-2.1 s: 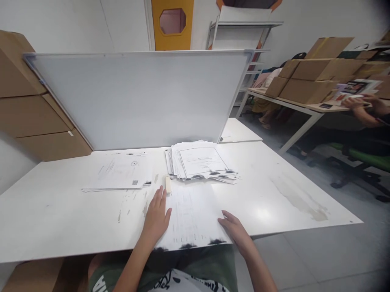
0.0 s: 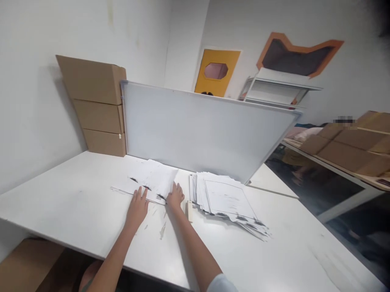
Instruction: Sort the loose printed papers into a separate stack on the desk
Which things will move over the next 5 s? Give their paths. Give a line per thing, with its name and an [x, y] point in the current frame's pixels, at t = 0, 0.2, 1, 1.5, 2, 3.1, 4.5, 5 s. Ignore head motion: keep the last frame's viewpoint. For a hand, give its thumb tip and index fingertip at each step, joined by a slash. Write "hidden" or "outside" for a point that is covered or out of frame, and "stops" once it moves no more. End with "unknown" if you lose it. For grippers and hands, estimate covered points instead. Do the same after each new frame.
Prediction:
certificate sheets with black border: [230, 200] [230, 200] [230, 200] [230, 200] [243, 200] [229, 253] [227, 253] [222, 259]
left hand: [148, 200]/[148, 189] [149, 199]/[149, 189] [145, 198]/[146, 188] [154, 189]/[148, 182] [152, 186]/[146, 178] [209, 247]/[206, 236] [195, 255]/[195, 243] [183, 240]/[180, 244]
right hand: [172, 194]/[174, 182] [175, 194]/[174, 184] [169, 195]/[176, 186] [183, 209]/[179, 202] [229, 205]/[235, 203] [261, 283]/[253, 278] [271, 262]/[295, 252] [287, 273]/[303, 261]

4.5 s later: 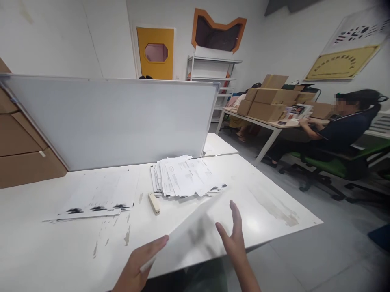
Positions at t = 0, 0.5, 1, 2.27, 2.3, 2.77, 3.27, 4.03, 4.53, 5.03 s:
certificate sheets with black border: [189, 231] [184, 238] [171, 228] [170, 223] [170, 223] [174, 252] [179, 241] [179, 241] [180, 215] [96, 194]
left hand: [156, 254]/[157, 241] [144, 244]/[145, 249] [140, 246]/[134, 257] [140, 246]/[141, 244] [140, 246]/[141, 244] [132, 235]/[139, 231] [161, 207]/[163, 197] [164, 208]/[166, 197] unknown
right hand: [216, 222]/[231, 204] [223, 226]/[232, 211] [220, 217]/[218, 205] [206, 222]/[203, 217] [206, 222]/[203, 217] [212, 228]/[208, 224] [214, 231]/[211, 226] [214, 230]/[212, 229] [214, 214]/[217, 212] [122, 198]/[126, 191]

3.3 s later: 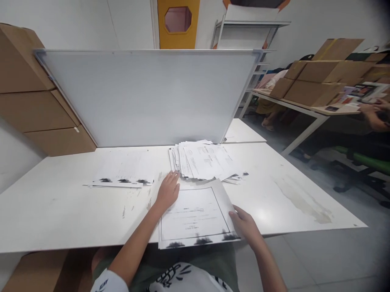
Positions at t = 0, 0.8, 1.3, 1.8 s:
certificate sheets with black border: [195, 215] [195, 217] [200, 192] [123, 167]
right hand: [230, 212]/[226, 207] [230, 211]/[227, 210] [233, 196]/[235, 195] [142, 173]/[146, 167]

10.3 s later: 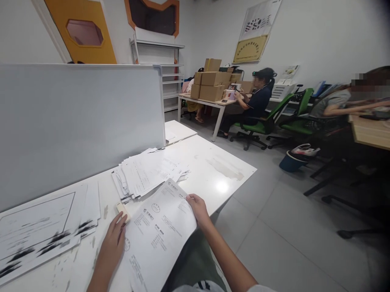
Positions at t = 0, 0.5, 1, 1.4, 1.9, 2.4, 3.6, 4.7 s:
printed forms with logo and round stamps: [158, 235] [158, 237] [159, 245] [156, 244] [151, 245] hidden [31, 243] [37, 239]
cream stapler: [122, 212] [123, 214] [125, 219] [125, 219] [124, 218] [128, 216] stops
left hand: [124, 228]/[128, 216] [125, 228]/[129, 216] [124, 237]/[129, 219] [124, 236]/[128, 217] [117, 246]/[129, 219] [116, 240]/[109, 222] [55, 259]/[22, 266] [36, 275]/[5, 280]
right hand: [187, 196]/[187, 201] [186, 198]/[187, 201] [183, 206]/[183, 203] [181, 206]/[180, 204] [176, 206]/[177, 205] unknown

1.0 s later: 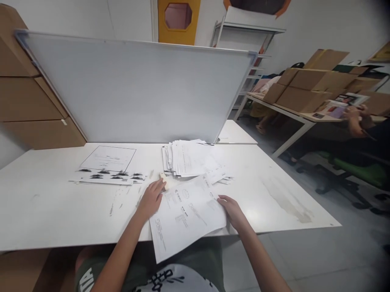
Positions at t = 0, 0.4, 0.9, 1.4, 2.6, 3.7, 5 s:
printed forms with logo and round stamps: [186, 216] [184, 214] [181, 212] hidden [110, 164] [111, 163] [114, 154]
left hand: [160, 194]/[167, 183] [160, 193]/[167, 181] [153, 196]/[166, 183] [153, 192]/[153, 177] [118, 180]/[104, 174] [107, 183]/[95, 177] [127, 173]/[128, 165]

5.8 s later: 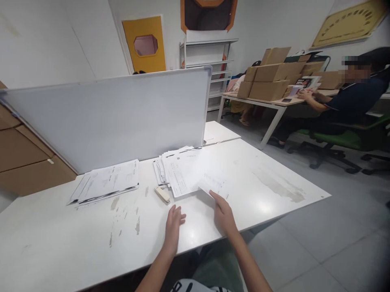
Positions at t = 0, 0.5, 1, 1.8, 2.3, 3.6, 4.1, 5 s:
printed sheets with curled edge: [196, 174] [204, 178] [236, 219] [239, 228] [229, 228] [217, 221] [211, 220] [195, 223]
left hand: [177, 209]/[177, 204] [190, 199]/[191, 207] [199, 214]/[206, 215] [210, 231]/[216, 231] [217, 266]/[212, 234] [193, 221]/[199, 218] [188, 228]/[185, 220] [175, 229]/[162, 221]
right hand: [217, 203]/[209, 192] [239, 220]/[235, 207] [212, 230]/[204, 217] [221, 229]/[212, 224] [205, 236]/[191, 226] [238, 249]/[215, 223] [221, 248]/[202, 231] [204, 242]/[190, 227]

